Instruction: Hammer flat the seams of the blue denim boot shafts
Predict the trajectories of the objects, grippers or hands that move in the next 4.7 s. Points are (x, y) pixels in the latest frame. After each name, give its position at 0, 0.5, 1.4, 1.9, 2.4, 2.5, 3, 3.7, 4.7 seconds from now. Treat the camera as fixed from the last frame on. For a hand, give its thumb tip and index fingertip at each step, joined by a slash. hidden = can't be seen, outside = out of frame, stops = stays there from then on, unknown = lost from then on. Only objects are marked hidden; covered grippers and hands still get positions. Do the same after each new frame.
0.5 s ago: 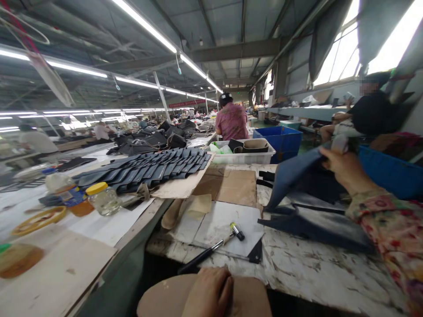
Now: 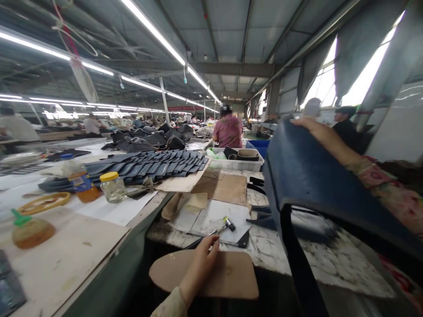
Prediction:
blue denim boot shaft: (253, 191) (160, 218) (197, 257) (211, 293) (218, 298) (218, 298) (211, 293) (207, 286) (204, 285)
small white-tipped hand tool: (284, 142) (195, 95) (229, 210) (274, 252) (265, 287) (266, 299) (266, 306) (263, 313) (239, 267)
left hand: (219, 240)/(220, 238) (84, 236)/(97, 226) (139, 258)/(153, 252) (152, 249)/(153, 243) (230, 265)/(229, 252) (229, 269)/(230, 252) (235, 281)/(246, 263) (247, 277)/(251, 266) (233, 277)/(236, 267)

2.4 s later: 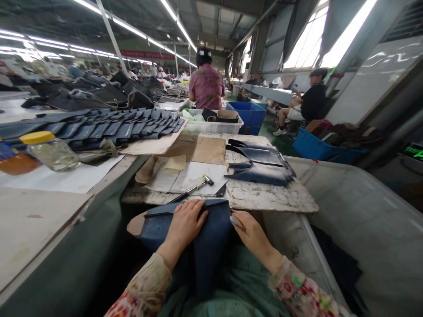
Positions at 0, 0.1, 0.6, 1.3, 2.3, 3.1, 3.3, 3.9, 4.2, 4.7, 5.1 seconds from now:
blue denim boot shaft: (197, 236) (197, 236) (191, 233) (187, 229) (184, 230) (190, 234) (189, 235) (190, 235) (190, 235) (190, 237) (185, 238)
small white-tipped hand tool: (236, 221) (236, 229) (235, 233) (233, 238) (215, 211) (197, 215) (195, 214) (193, 214) (190, 209) (186, 215) (166, 217)
left hand: (206, 212)/(206, 202) (206, 214)/(206, 202) (211, 222)/(221, 208) (221, 218)/(225, 209) (210, 220)/(212, 212) (186, 234)/(190, 219) (185, 229)/(187, 216) (185, 227)/(190, 218) (187, 224)/(189, 219) (173, 228)/(177, 217) (158, 230)/(162, 218)
right hand: (233, 222)/(228, 214) (236, 228)/(229, 219) (237, 232)/(229, 218) (241, 235)/(231, 222) (222, 219)/(217, 212) (202, 221)/(198, 215) (200, 220)/(196, 215) (199, 220)/(192, 215) (197, 215)/(189, 212) (189, 218)/(183, 214) (169, 220)/(164, 219)

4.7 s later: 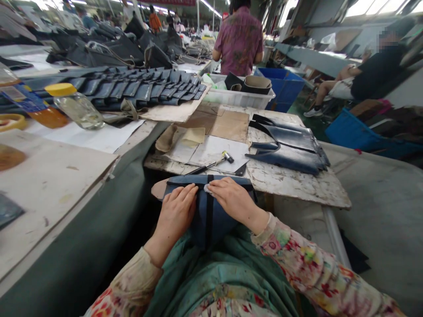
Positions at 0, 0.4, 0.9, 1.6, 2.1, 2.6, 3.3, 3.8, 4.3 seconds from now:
small mallet with metal shaft and black grip: (210, 166) (210, 166) (210, 166) (210, 166) (213, 159) (206, 167) (185, 188) (190, 199) (188, 171)
small white-tipped hand tool: (208, 188) (187, 187) (165, 186) (222, 194) (225, 193) (226, 195) (233, 199) (235, 200) (253, 162)
left hand: (195, 199)/(198, 189) (180, 198)/(183, 187) (166, 196)/(165, 185) (190, 170)/(188, 170) (213, 161)/(208, 161) unknown
right hand: (211, 192)/(204, 187) (191, 191)/(185, 189) (173, 189)/(167, 188) (228, 202)/(220, 194) (230, 200)/(223, 193) (232, 204)/(224, 195) (241, 210)/(231, 199) (241, 210)/(232, 199) (254, 174)/(251, 161)

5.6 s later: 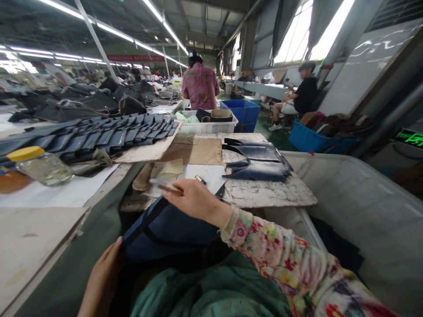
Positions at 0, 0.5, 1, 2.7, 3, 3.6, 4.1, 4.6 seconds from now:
blue denim boot shaft: (169, 231) (69, 195) (375, 173) hidden hidden hidden hidden hidden
blue denim boot shaft: (258, 159) (258, 159) (258, 159) hidden (335, 184) (165, 163) (135, 193) (194, 228)
small white-tipped hand tool: (165, 186) (156, 64) outside hidden (376, 31) hidden (130, 137) (211, 186)
right hand: (164, 195)/(178, 202) (139, 92)/(134, 103) outside unknown

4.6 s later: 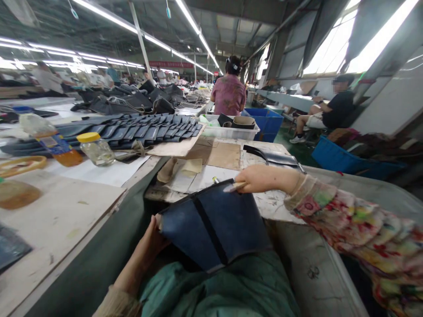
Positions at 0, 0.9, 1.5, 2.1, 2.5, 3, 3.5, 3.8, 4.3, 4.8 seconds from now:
blue denim boot shaft: (211, 225) (208, 232) (205, 231) (205, 229) (203, 229) (207, 237) (207, 238) (207, 238) (206, 236) (204, 234)
small white-tipped hand tool: (235, 187) (255, 235) (251, 237) (250, 208) (230, 212) (215, 215) (213, 216) (213, 217) (211, 216) (207, 212)
left hand: (153, 214)/(168, 213) (233, 223)/(238, 211) (236, 220)/(240, 215) (239, 221)/(243, 214) (223, 219)/(227, 213) (204, 227)/(207, 214) (202, 232)/(205, 218) (204, 220)/(205, 215) (203, 224)/(208, 218) (203, 223)/(206, 219)
right hand: (238, 191)/(244, 192) (253, 234)/(248, 231) (254, 238)/(245, 225) (254, 218)/(248, 209) (235, 220)/(229, 213) (219, 223)/(214, 215) (218, 221)/(211, 217) (219, 221)/(212, 216) (217, 219)/(210, 217) (213, 217)/(206, 212)

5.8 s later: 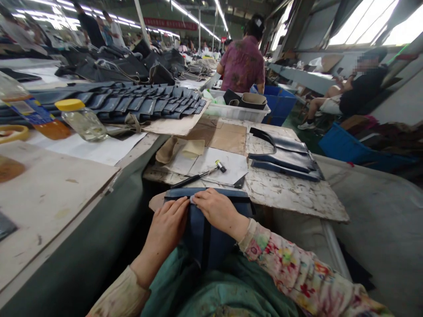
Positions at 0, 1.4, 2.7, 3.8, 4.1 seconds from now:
small mallet with metal shaft and black grip: (200, 175) (202, 175) (186, 218) (172, 216) (160, 217)
small white-tipped hand tool: (194, 200) (245, 198) stops
left hand: (186, 212)/(190, 200) (188, 180)/(186, 180) (173, 234)/(171, 240) (162, 243)/(163, 238) (147, 240)/(147, 239)
right hand: (198, 205)/(192, 202) (252, 206)/(244, 198) stops

